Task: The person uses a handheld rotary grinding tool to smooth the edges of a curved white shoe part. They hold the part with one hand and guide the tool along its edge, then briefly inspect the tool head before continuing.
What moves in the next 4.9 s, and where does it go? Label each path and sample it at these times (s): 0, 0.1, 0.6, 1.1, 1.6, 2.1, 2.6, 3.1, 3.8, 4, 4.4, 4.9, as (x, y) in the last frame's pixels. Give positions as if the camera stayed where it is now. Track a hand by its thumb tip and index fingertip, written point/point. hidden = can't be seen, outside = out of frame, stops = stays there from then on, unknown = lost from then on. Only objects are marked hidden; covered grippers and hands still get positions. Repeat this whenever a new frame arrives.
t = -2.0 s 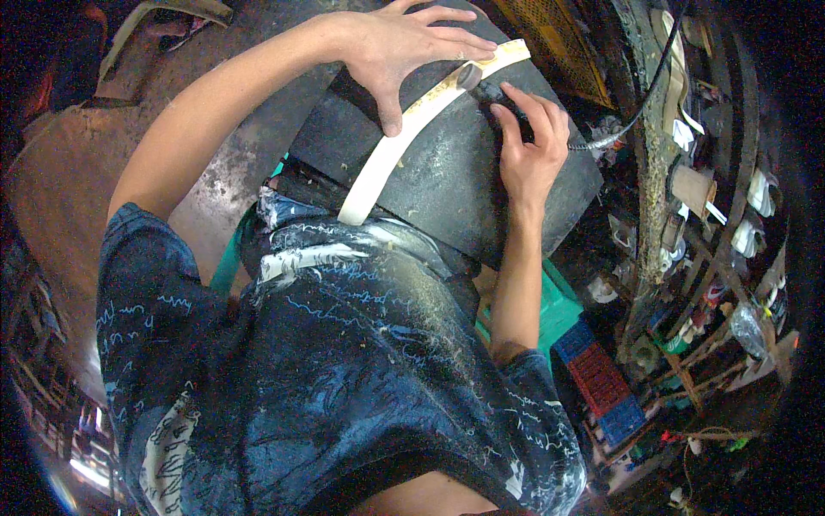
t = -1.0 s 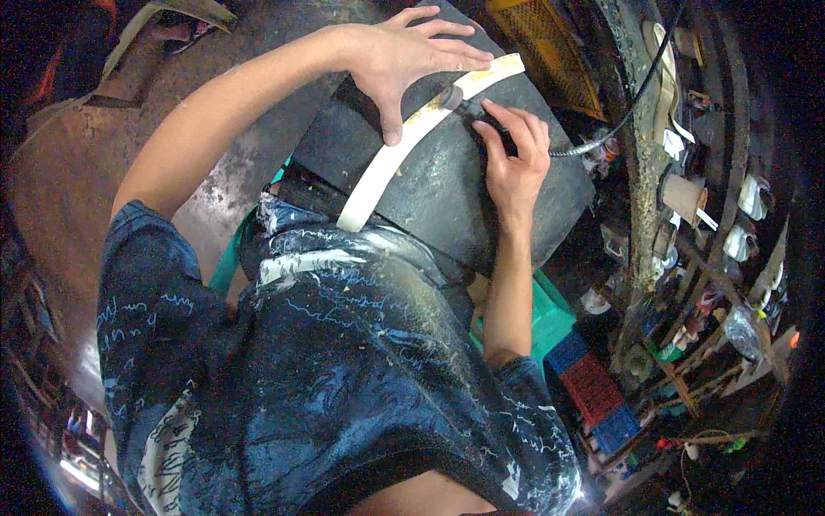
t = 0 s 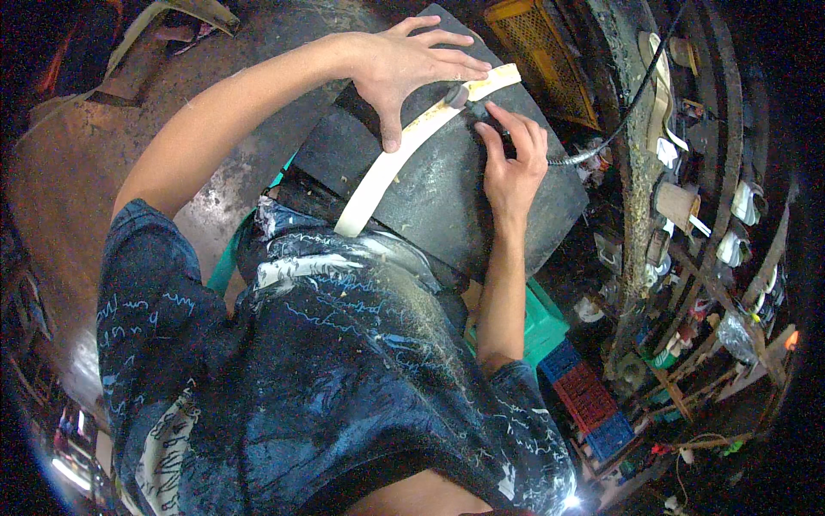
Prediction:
corded rotary grinding tool: (489, 117) (485, 119) (494, 120) (487, 123) (485, 127) (493, 127) (471, 134) (466, 137) (471, 139) (485, 135) (468, 140) (460, 142)
right hand: (482, 128)/(491, 108) (478, 129)/(486, 108) (488, 131)/(497, 111) (482, 133)/(490, 112) (476, 139)/(484, 118) (482, 137)/(491, 116) (468, 144)/(473, 121) (464, 146)/(470, 125) (467, 149)/(472, 127) (479, 143)/(487, 122) (465, 150)/(470, 128) (458, 153)/(464, 130)

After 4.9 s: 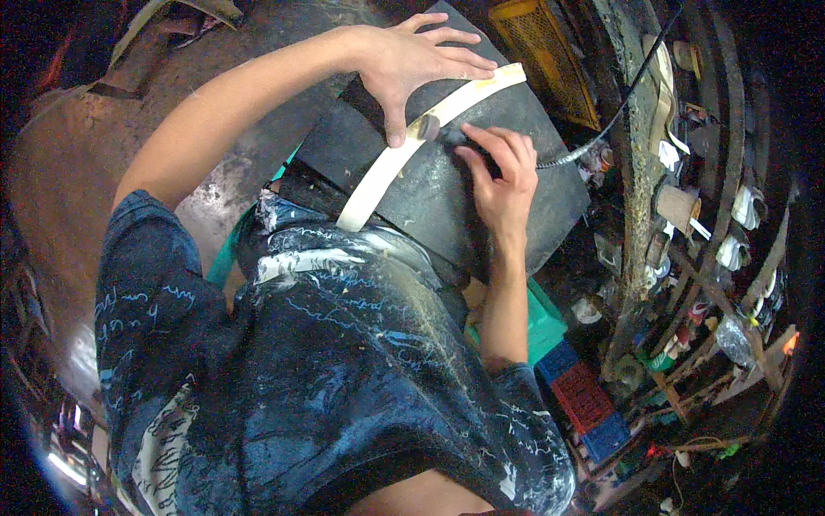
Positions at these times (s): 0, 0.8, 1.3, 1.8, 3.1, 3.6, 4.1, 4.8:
corded rotary grinding tool: (464, 139) (475, 128) (478, 128) (495, 125) (477, 130) (485, 130) (457, 145) (496, 148)
right hand: (461, 150)/(468, 127) (471, 135)/(478, 114) (475, 137)/(483, 117) (484, 135)/(495, 115) (466, 140)/(475, 120) (475, 141)/(484, 122) (452, 156)/(458, 132) (491, 160)/(501, 138)

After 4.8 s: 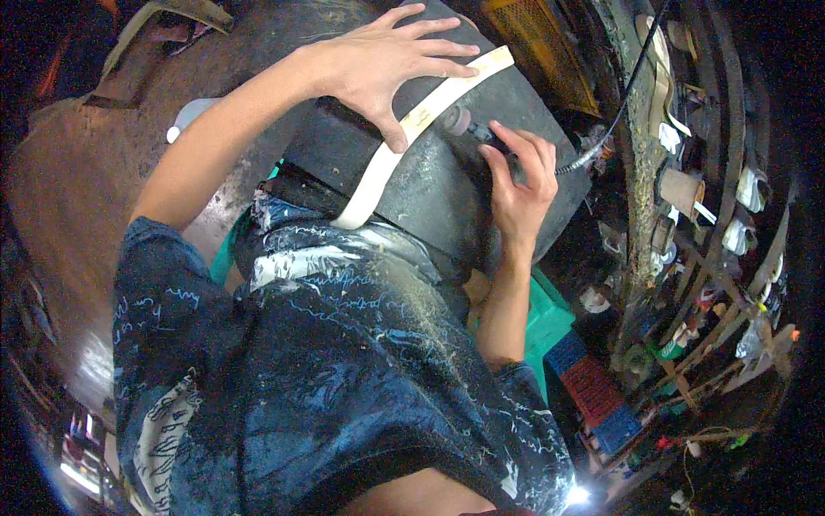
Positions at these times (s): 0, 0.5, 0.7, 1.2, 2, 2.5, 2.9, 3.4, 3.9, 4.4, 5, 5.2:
corded rotary grinding tool: (490, 137) (476, 117) (472, 118) (460, 123) (460, 118) (449, 127) (476, 115) (458, 120) (461, 121) (465, 124) (461, 127) (484, 136)
left hand: (400, 148)/(470, 65) (387, 145)/(458, 62) (388, 145)/(463, 63) (382, 145)/(467, 65) (380, 148)/(462, 66) unknown
right hand: (485, 149)/(494, 126) (473, 129)/(479, 106) (467, 132)/(474, 110) (455, 136)/(460, 112) (454, 132)/(459, 109) (445, 139)/(449, 116) (467, 127)/(477, 105) (455, 129)/(461, 107) (457, 132)/(463, 108) (460, 134)/(466, 112) (462, 136)/(466, 111) (472, 147)/(486, 121)

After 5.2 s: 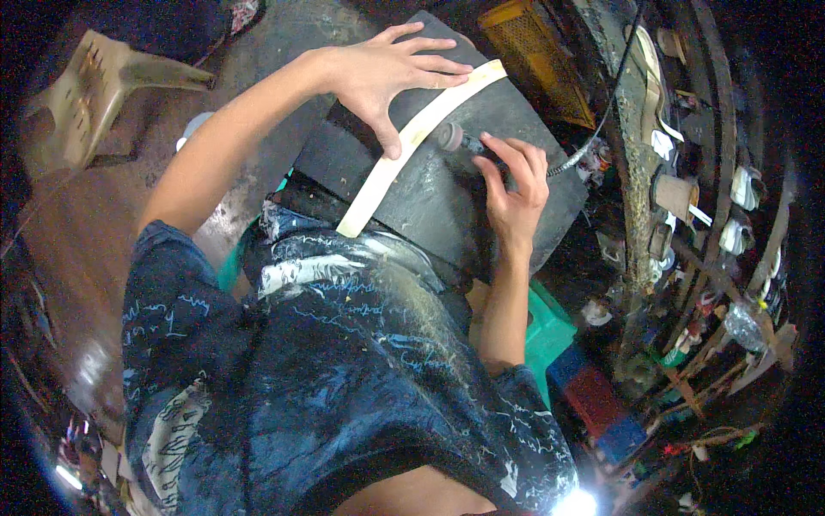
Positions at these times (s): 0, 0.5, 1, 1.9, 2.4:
curved white shoe strip: (412, 133) (422, 102) (474, 26) hidden outside
corded rotary grinding tool: (482, 150) (495, 186) (514, 198) (520, 194) (535, 193)
left hand: (382, 150)/(461, 80) (446, 95)/(472, 102) (474, 10)/(477, 0) unknown
right hand: (472, 161)/(484, 135) (485, 194)/(499, 171) (505, 204)/(522, 185) (508, 202)/(529, 183) (526, 202)/(545, 184)

